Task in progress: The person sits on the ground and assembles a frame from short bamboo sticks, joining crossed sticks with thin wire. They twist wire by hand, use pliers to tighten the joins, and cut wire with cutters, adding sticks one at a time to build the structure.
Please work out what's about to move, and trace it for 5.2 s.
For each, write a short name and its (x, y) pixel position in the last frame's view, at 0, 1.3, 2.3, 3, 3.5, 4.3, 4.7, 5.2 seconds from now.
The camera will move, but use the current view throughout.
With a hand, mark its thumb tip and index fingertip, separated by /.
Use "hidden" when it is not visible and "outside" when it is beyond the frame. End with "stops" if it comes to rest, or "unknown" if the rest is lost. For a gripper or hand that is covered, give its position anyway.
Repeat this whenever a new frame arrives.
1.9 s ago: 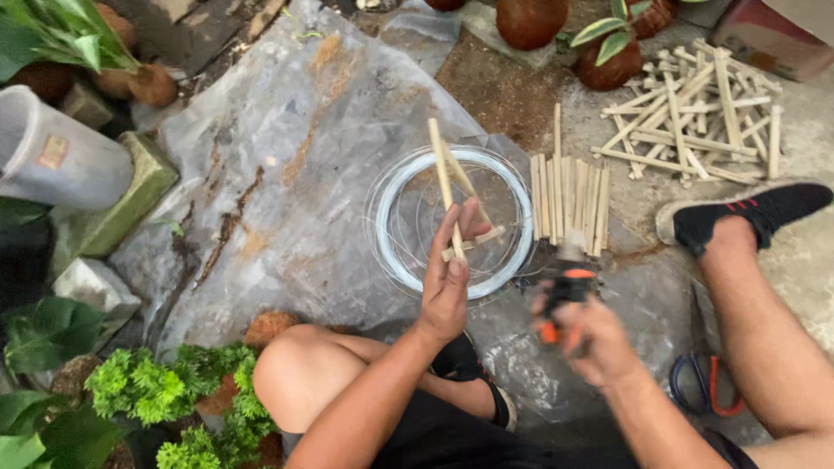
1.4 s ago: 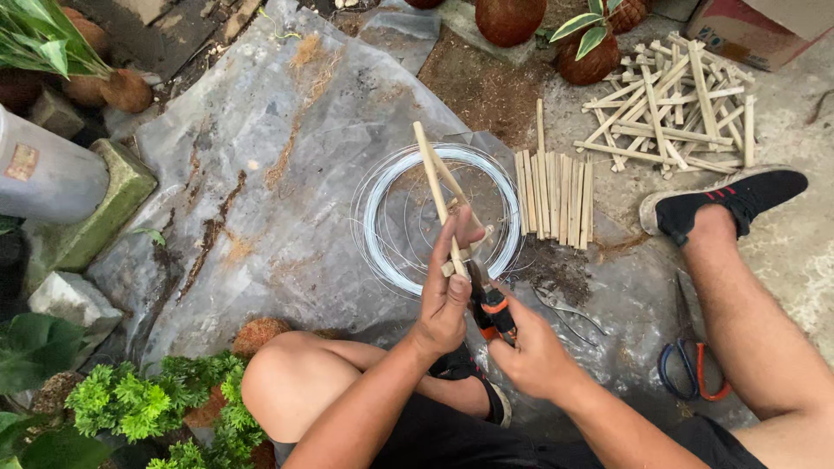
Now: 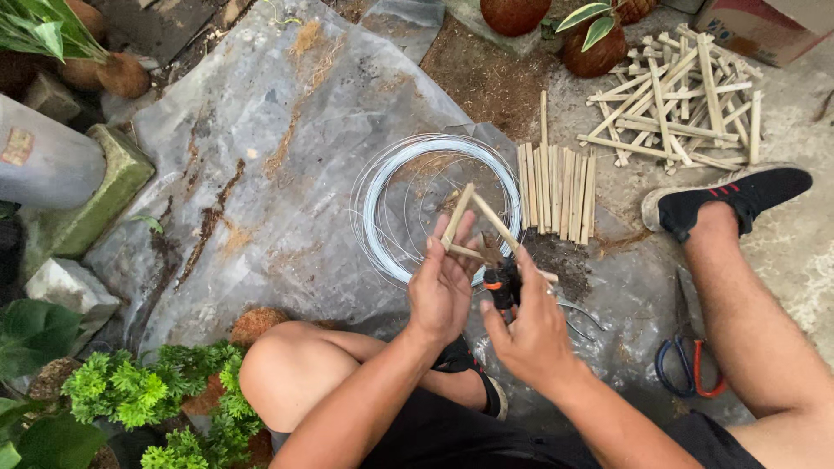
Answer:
triangular bamboo stick frame: (485, 234) (496, 231) (485, 300) (500, 278) (466, 280) (461, 282) (457, 283) (450, 272)
orange and black wire cutters: (502, 278) (502, 291) (630, 302) (626, 313) stops
left hand: (430, 240)/(448, 212) (439, 257)/(454, 215) (413, 243)/(454, 250) (499, 289)/(483, 263) (527, 307)/(524, 307) (514, 294)/(519, 310) (518, 298)/(523, 311) (515, 287)/(515, 299)
right hand: (488, 305)/(527, 249) (496, 318)/(509, 265) (609, 288)/(646, 274) (573, 280)/(553, 283) (553, 291)/(534, 285) (544, 298)/(523, 286) (542, 299)/(523, 285) (554, 280)/(524, 274)

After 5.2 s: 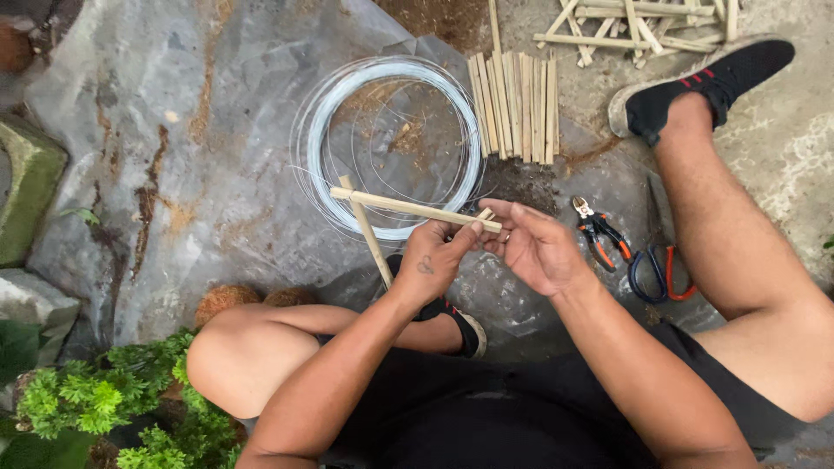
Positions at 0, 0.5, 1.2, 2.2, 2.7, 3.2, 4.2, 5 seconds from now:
triangular bamboo stick frame: (407, 219) (379, 214) (282, 202) (364, 205) (391, 209) (381, 218) stops
thin wire strand: hidden hidden hidden (463, 189) (481, 191) (461, 203) stops
left hand: (477, 225)/(480, 236) (456, 205)/(466, 207) (336, 167)/(356, 172) (429, 174)/(445, 199) (451, 182)/(463, 197) (444, 194)/(457, 204) (444, 198)/(448, 218) (458, 223)/(450, 228)
right hand: (517, 210)/(485, 208) (481, 196)/(459, 189) (582, 142)/(569, 146) (497, 184)/(469, 173) (503, 183)/(495, 197) (472, 200)/(466, 204) (469, 213)/(468, 221) (467, 207)/(474, 203)

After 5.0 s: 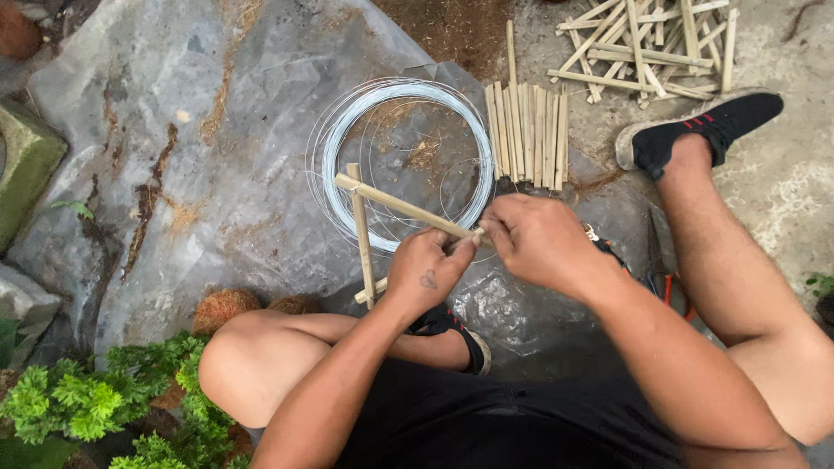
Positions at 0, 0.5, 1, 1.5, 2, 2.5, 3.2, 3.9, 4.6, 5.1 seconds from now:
triangular bamboo stick frame: (397, 228) (398, 224) (414, 236) (396, 229) (389, 224) (395, 239) (405, 244) (397, 242) (401, 241) (394, 236)
thin wire strand: (480, 225) (469, 233) (487, 254) (479, 235) (463, 221) (455, 210) (464, 208) (484, 221) (479, 221) (477, 211)
left hand: (476, 239)/(465, 244) (461, 219)/(464, 237) (463, 235)/(469, 257) (468, 261)/(456, 263) (452, 210)/(455, 236) (445, 206)/(446, 187) (454, 211)/(451, 192) (464, 217)/(462, 196) (469, 221)/(469, 207) (459, 208)/(457, 191)
right hand: (488, 224)/(494, 221) (475, 251)/(471, 246) (499, 263)/(494, 259) (499, 238)/(493, 229) (466, 233)/(466, 226) (461, 217)/(460, 203) (470, 200)/(463, 212) (494, 208)/(491, 211) (488, 220)/(486, 227) (577, 261)/(611, 236)

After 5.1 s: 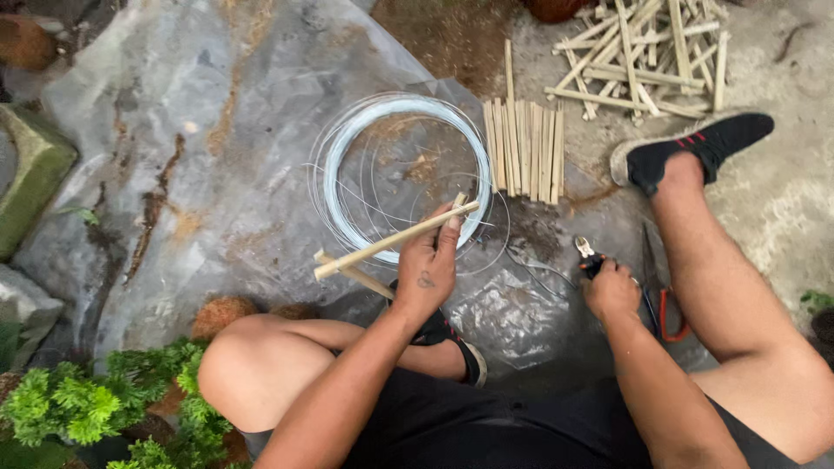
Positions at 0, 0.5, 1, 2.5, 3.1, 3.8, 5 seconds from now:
triangular bamboo stick frame: (391, 248) (389, 247) (391, 254) (392, 256) (387, 250) (371, 251) (331, 114)
orange and black wire cutters: (593, 264) (503, 276) (463, 254) (463, 247) (471, 244) (587, 246) (613, 266)
gray metal pliers: (544, 275) (544, 275) (544, 275) (544, 275) (544, 275) (544, 275) (480, 164)
thin wire strand: (473, 224) (456, 201) (459, 205) (453, 201) hidden hidden hidden
left hand: (455, 222)/(454, 204) (438, 204)/(430, 180) (438, 209)/(432, 184) (438, 210)/(428, 186) (440, 212)/(433, 191) (445, 230)/(450, 211) (434, 107)/(433, 82)
right hand: (573, 275)/(607, 250) (495, 302)/(487, 277) (459, 287)/(456, 265) (461, 278)/(463, 239) (466, 275)/(462, 258) (565, 250)/(604, 236) (489, 205)/(493, 143)

